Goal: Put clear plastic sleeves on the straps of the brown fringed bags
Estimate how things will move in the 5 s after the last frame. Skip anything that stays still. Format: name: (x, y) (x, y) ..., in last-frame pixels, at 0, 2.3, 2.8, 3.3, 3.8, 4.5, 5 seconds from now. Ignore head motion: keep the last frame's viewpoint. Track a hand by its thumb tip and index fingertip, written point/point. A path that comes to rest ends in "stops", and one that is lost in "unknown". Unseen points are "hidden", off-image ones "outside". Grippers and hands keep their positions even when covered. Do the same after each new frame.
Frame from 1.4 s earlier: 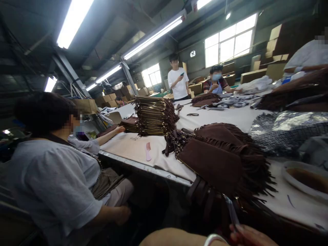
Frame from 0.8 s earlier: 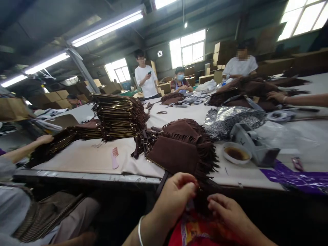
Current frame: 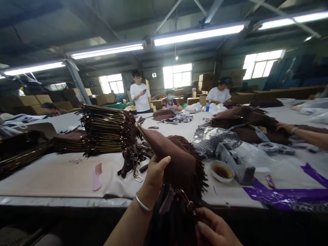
brown fringed bag: (177, 163) hidden hidden (176, 150) stops
clear plastic sleeve: hidden hidden hidden (213, 153) (191, 184) (201, 210) (202, 233)
right hand: (200, 224)/(193, 221) (204, 146)/(207, 146) (216, 151)/(214, 151) (213, 150)/(218, 154) (190, 171)/(195, 180) (196, 204)/(204, 213) (196, 226)/(201, 235)

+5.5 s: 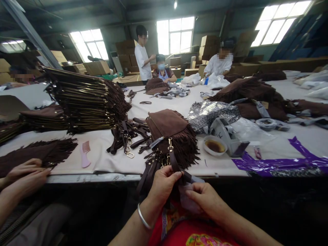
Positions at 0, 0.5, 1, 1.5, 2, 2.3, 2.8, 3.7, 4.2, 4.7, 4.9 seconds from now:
clear plastic sleeve: (190, 198) (186, 189) (190, 192) (185, 170) (184, 166) (185, 171) (185, 171) (182, 171) (180, 172) (177, 173) (176, 173)
left hand: (183, 173)/(183, 171) (184, 172)/(183, 171) (168, 145)/(175, 150) (173, 139)/(173, 138) (171, 134)/(170, 134) (170, 136)/(170, 136) (168, 137)/(172, 138) (161, 139)/(164, 136) (163, 140)/(167, 139) (164, 148)/(166, 146) (166, 149)/(167, 149)
right hand: (185, 193)/(188, 199) (180, 183)/(179, 180) (185, 177)/(185, 184) (181, 152)/(181, 160) (177, 148)/(180, 156) (172, 137)/(173, 149) (172, 146)/(174, 155) (170, 155)/(171, 156) (169, 153)/(169, 153) (167, 152)/(166, 149) (166, 153)/(165, 148)

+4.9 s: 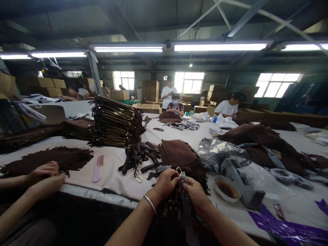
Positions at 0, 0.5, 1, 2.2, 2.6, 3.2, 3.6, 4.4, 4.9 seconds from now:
clear plastic sleeve: (188, 208) (186, 205) (184, 203) (194, 210) (194, 212) (190, 205) (189, 201) (178, 224) (175, 228)
left hand: (179, 179)/(180, 179) (177, 177)/(179, 178) (176, 171)/(178, 173) (188, 186)/(186, 189) (180, 169)/(183, 172) (180, 170)/(183, 171) unknown
right hand: (180, 182)/(178, 178) (185, 174)/(181, 165) (181, 170)/(177, 166) (194, 205)/(191, 219) (193, 208)/(193, 221) (186, 203)/(188, 209) (188, 204)/(189, 214) (189, 206)/(190, 216) (177, 177)/(177, 180)

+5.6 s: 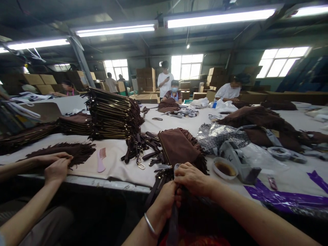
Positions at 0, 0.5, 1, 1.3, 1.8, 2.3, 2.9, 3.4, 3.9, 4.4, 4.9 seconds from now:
clear plastic sleeve: (174, 210) (179, 185) (178, 175) (179, 175) (178, 176) (176, 174) (175, 175) (173, 214) (176, 218) (183, 213) (205, 216)
piece of clear tape: hidden hidden hidden (252, 162) (264, 179) (174, 180) (173, 182) (176, 187) hidden hidden hidden
left hand: (181, 181)/(181, 186) (183, 184)/(183, 190) (183, 181)/(181, 190) (184, 181)/(181, 190) (180, 182)/(180, 191) (175, 187)/(178, 191) (172, 189)/(175, 190) (175, 184)/(178, 193) (178, 185)/(181, 187) (190, 199)/(188, 190) (183, 187)/(183, 190)
right hand: (180, 187)/(176, 186) (181, 180)/(180, 181) (257, 154)/(256, 161) (256, 161)/(256, 163) (261, 183)/(263, 190) (174, 181)/(177, 188) (176, 184)/(177, 190) (180, 189)/(180, 195) (178, 188)/(179, 187) (183, 192)/(185, 199) (185, 191)/(185, 193)

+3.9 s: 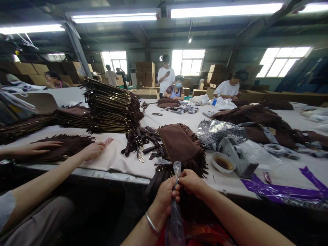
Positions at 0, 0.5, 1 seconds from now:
clear plastic sleeve: (176, 207) (183, 202) (204, 205)
left hand: (179, 177)/(181, 178) (190, 190)/(188, 181) (184, 178)/(183, 181)
right hand: (178, 180)/(179, 179) (184, 183)/(185, 189) (185, 182)/(185, 184)

